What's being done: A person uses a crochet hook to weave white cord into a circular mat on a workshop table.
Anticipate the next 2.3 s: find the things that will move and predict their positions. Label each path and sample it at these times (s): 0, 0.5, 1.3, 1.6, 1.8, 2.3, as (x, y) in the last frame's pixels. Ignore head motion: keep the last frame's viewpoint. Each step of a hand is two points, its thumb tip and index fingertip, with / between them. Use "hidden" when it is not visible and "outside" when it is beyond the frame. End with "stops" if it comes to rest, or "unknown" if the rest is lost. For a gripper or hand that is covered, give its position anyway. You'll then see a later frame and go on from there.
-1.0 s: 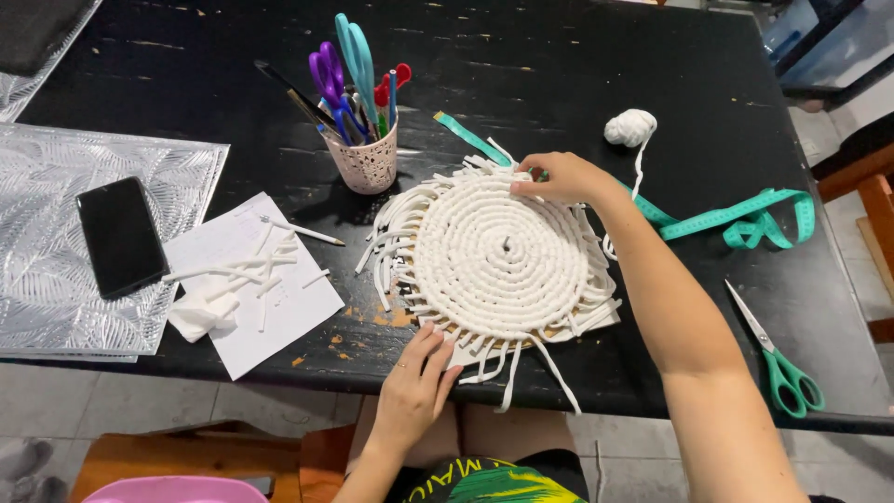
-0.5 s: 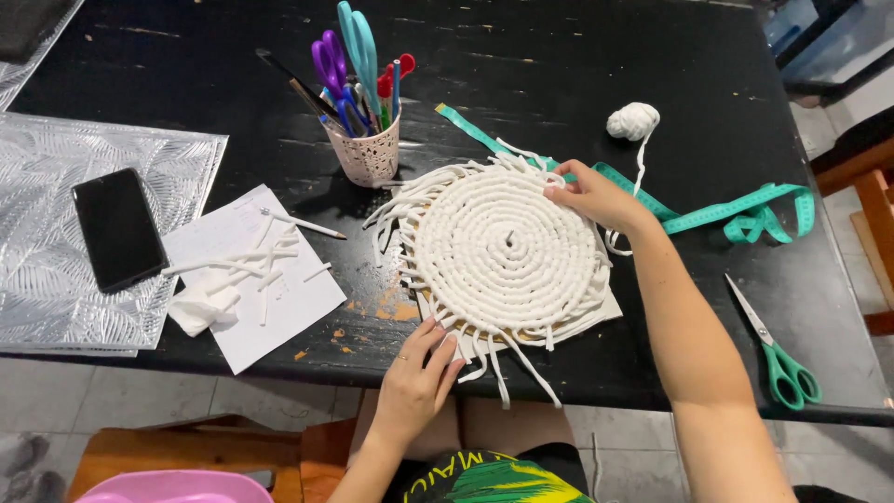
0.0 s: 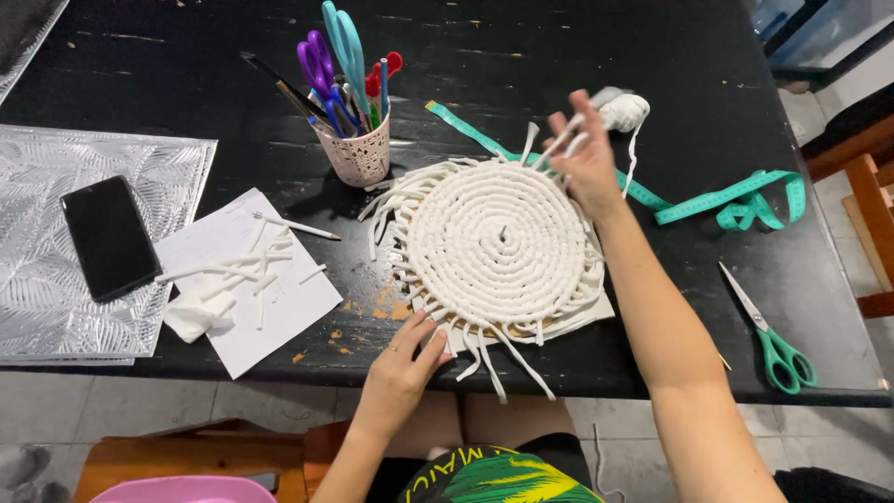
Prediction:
left hand: (447, 351)/(442, 337) (444, 333)/(436, 318) (525, 310)/(528, 254) (523, 298)/(529, 250) (483, 288)/(491, 261) (480, 337)/(479, 297)
right hand: (552, 165)/(576, 98) (580, 308)/(580, 299) (520, 353)/(536, 351) (611, 422)/(620, 409) (548, 400)/(549, 385) (512, 356)/(515, 349)

